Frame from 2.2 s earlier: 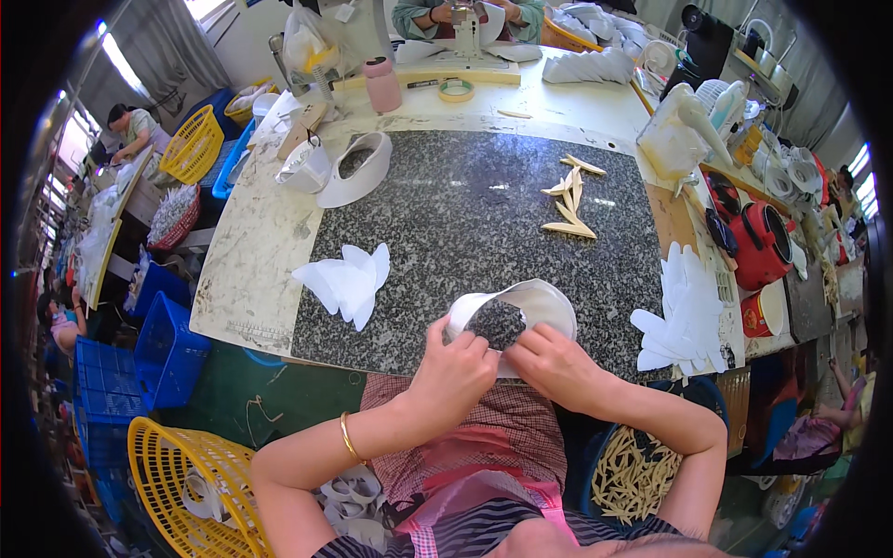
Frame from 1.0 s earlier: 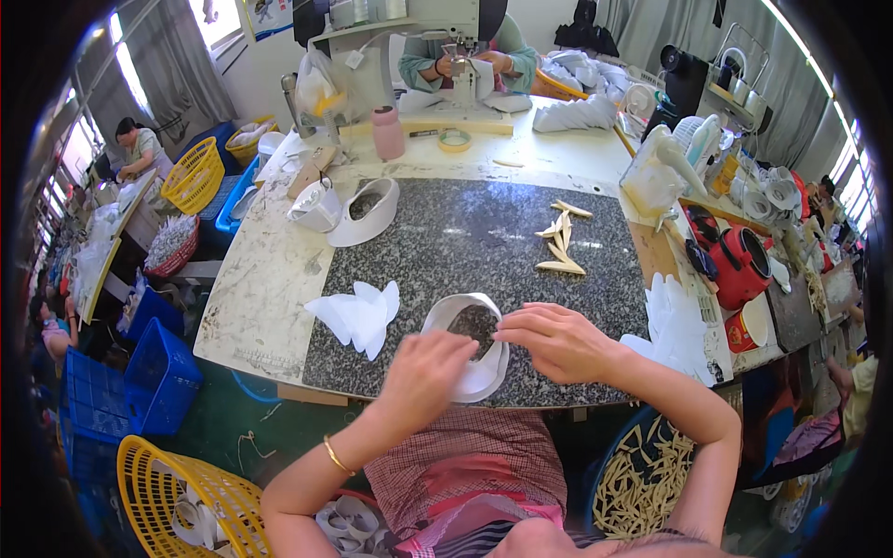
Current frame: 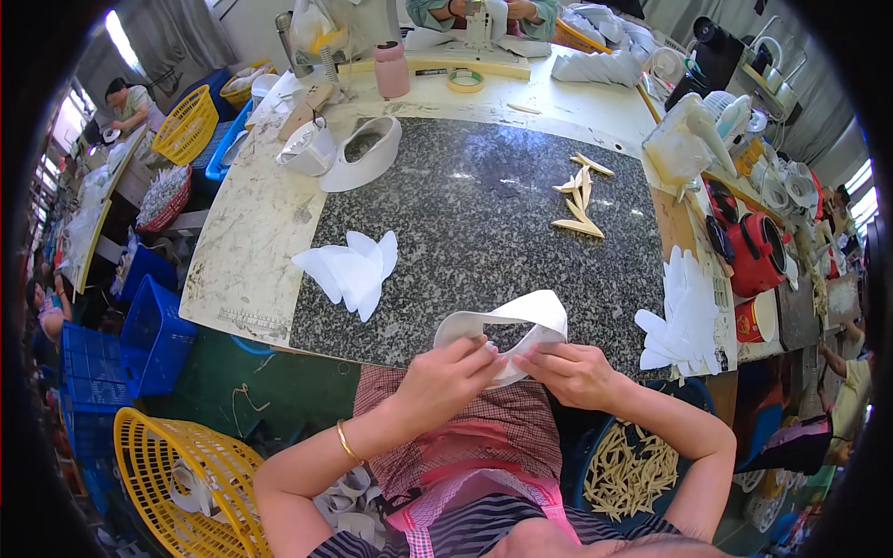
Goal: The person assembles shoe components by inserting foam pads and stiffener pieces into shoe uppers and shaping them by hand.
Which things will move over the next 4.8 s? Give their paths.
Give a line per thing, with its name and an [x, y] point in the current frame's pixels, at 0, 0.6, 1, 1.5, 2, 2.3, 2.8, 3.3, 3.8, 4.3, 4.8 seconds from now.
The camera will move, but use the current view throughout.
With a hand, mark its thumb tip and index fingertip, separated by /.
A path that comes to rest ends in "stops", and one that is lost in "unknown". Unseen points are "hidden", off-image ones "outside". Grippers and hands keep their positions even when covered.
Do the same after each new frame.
white shoe upper: [505, 329] [487, 338] [493, 356] [486, 307] [447, 314] [233, 377] hidden hidden hidden hidden hidden
white shoe upper: [363, 155] [363, 155] [363, 155] [363, 155] [363, 155] [363, 155] [363, 155] [357, 162] [465, 240] [522, 297] [511, 302]
white shoe upper bundle with black loops: [307, 148] [307, 148] [307, 148] [307, 148] [307, 148] [307, 148] [307, 148] [301, 150] [356, 156] [352, 167] [352, 167]
left hand: [487, 384]/[500, 360] [468, 393]/[486, 378] [466, 288]/[468, 284] [470, 309]/[481, 303] [418, 294]/[436, 304] [236, 397]/[239, 391] [207, 393]/[177, 384] [332, 172]/[317, 150] [340, 170]/[338, 151] [515, 316]/[517, 306] [521, 333]/[519, 321]
right hand: [541, 375]/[524, 359] [537, 368]/[522, 355] [531, 347]/[511, 339] [564, 266]/[536, 264] [465, 380]/[479, 368] [451, 379]/[426, 360] [435, 244]/[416, 223] [378, 178]/[374, 159] [494, 254]/[495, 240] [546, 307]/[538, 296] [545, 317]/[536, 314]

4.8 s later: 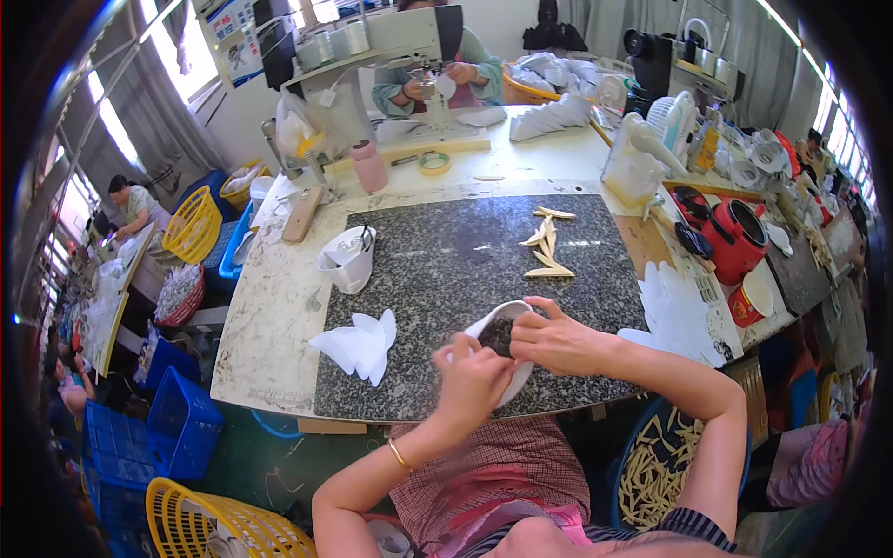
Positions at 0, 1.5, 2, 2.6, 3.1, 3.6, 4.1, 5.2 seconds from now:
white shoe upper: [500, 349] [492, 347] [492, 347] [492, 347] [489, 342] [492, 349] [512, 384] [502, 392]
white crescent foam pad: hidden [400, 222] [512, 382] [501, 383] [474, 377] [475, 374] [505, 413] [482, 413]
left hand: [514, 374]/[510, 365] [365, 368]/[357, 357] [473, 389]/[458, 380] [477, 385]/[444, 379] [474, 384]/[448, 364] [464, 391]/[465, 356] [463, 402]/[471, 380] [494, 376]/[478, 352]
right hand: [533, 356]/[524, 355] [442, 209]/[437, 211] [553, 358]/[547, 354] [531, 374]/[532, 356] [495, 382]/[484, 361] [496, 413]/[478, 386] [539, 430]/[523, 423] [543, 372]/[530, 361]

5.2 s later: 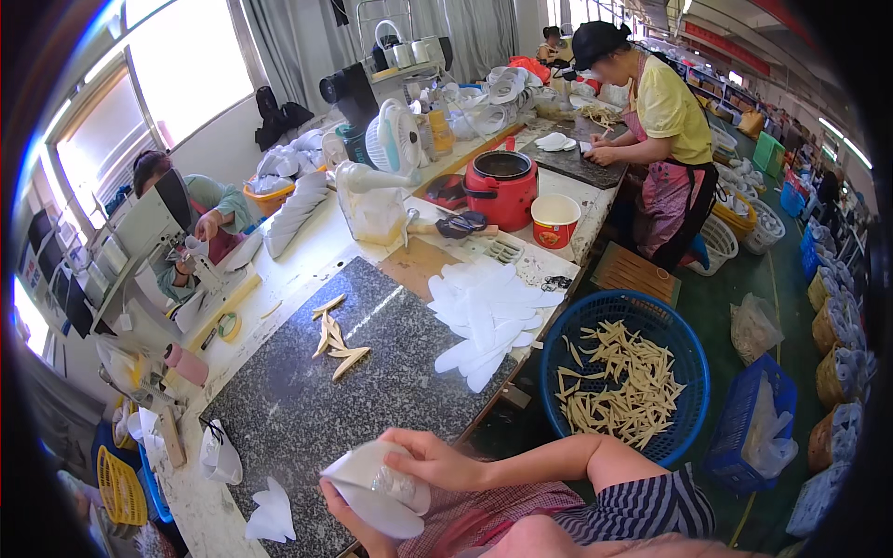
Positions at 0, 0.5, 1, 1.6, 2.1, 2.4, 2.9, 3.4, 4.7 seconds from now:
white shoe upper: [377, 485] [375, 470] [315, 507] [355, 461] [303, 446] [311, 500] [327, 515] [362, 493] [349, 464]
left hand: [369, 474]/[345, 465] [371, 510]/[358, 498] [346, 532]/[320, 528] [317, 465]/[325, 459] [322, 485]/[313, 474] [342, 538]/[305, 527] [391, 548]/[351, 537] [448, 523]/[424, 533] [368, 505]/[336, 486]
right hand: [383, 454]/[372, 450] [386, 447]/[368, 442] [343, 515]/[332, 498] [373, 414]/[376, 416] [335, 415]/[316, 394] [328, 444]/[294, 422] [350, 456]/[313, 422] [398, 429]/[363, 382] [405, 471]/[390, 475]

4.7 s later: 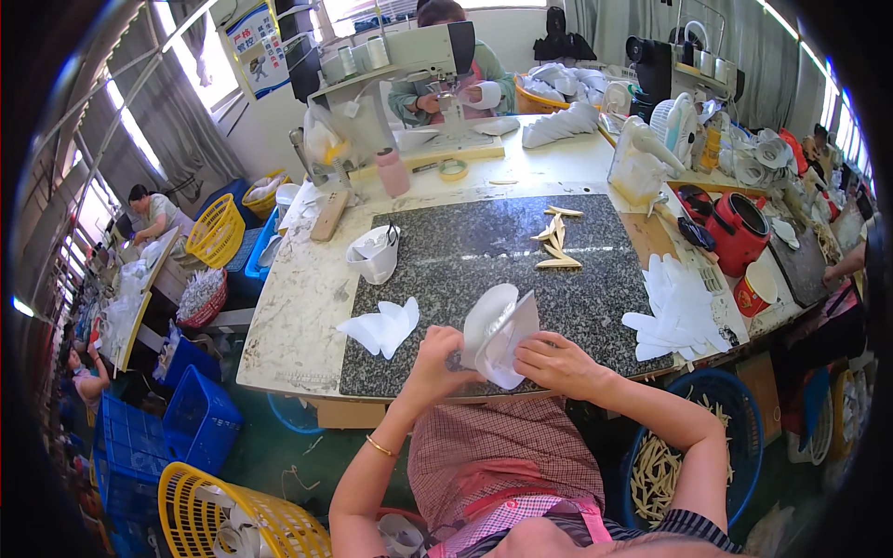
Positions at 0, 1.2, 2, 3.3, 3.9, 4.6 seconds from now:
white shoe upper: [498, 335] [499, 304] stops
long white stiffener strip: hidden hidden [681, 307] [747, 229] hidden hidden
left hand: [481, 377]/[474, 342] [447, 327]/[430, 308] [654, 366]/[650, 330] [651, 371]/[647, 332] [644, 374]/[643, 335] [650, 371]/[655, 331]
right hand: [535, 375]/[523, 368] [547, 332]/[549, 293] [683, 301]/[684, 297] [761, 224]/[761, 223] [753, 223]/[754, 218] [743, 226]/[752, 221]

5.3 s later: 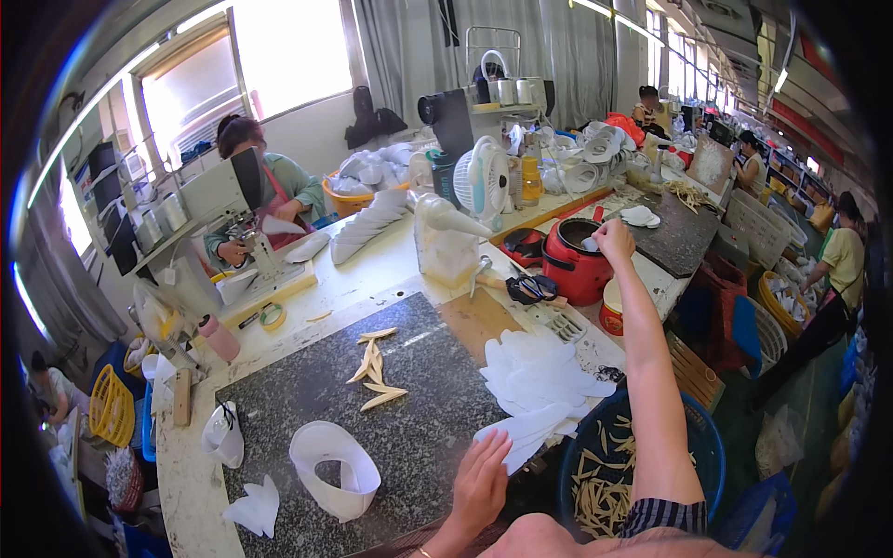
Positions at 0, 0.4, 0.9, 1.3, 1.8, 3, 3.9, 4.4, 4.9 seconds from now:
white shoe upper: [335, 469] [335, 469] [337, 465] [354, 463] [352, 498] [354, 506] [343, 507] stops
long white stiffener strip: [592, 243] [549, 299] [443, 417] [434, 485] [429, 470] [442, 502] [423, 489] [430, 485] [430, 485]
left hand: [508, 466]/[505, 439] [305, 512]/[309, 504] [317, 487]/[308, 473] [351, 487]/[314, 457] [361, 537]/[344, 507] [364, 537]/[363, 531] [354, 542]/[349, 532] stops
right hand: [598, 239]/[602, 234] [586, 207]/[590, 207] [465, 430]/[454, 426] [400, 509]/[394, 474] [394, 530]/[378, 530] [463, 499]/[452, 490] [444, 463]/[442, 459] [476, 555]/[476, 550] [461, 536]/[447, 528]

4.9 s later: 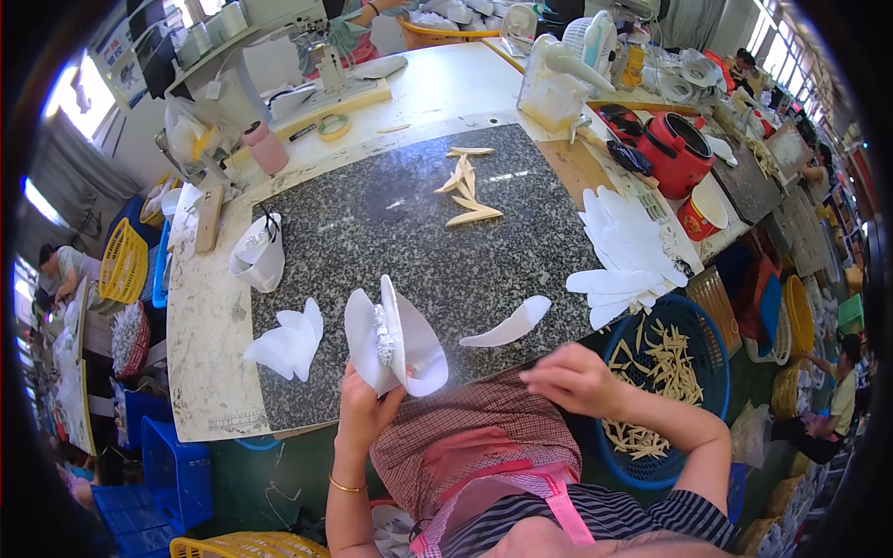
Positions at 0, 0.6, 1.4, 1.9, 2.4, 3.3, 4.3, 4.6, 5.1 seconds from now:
white shoe upper: [392, 340] [391, 336] [416, 368] [398, 360] [399, 368] [402, 380] [395, 364] [392, 345] [392, 327]
long white stiffener strip: [511, 326] [483, 327] [499, 372] [488, 350] [428, 386] [427, 392] [420, 372] [413, 368] [413, 350]
left hand: [405, 386]/[403, 372] [409, 386]/[405, 371] [403, 396]/[400, 380] [392, 396]/[397, 365] [399, 400]/[403, 358] [400, 406]/[399, 366] [389, 396]/[404, 371] [388, 386]/[410, 364] [389, 372]/[405, 359]
right hand: [534, 394]/[526, 380] [497, 386]/[468, 377] [516, 402]/[495, 388] [493, 390]/[475, 372] [450, 381]/[426, 372] [453, 392]/[428, 379] [434, 354]/[437, 337] [420, 345]/[433, 334] [414, 349]/[421, 324]

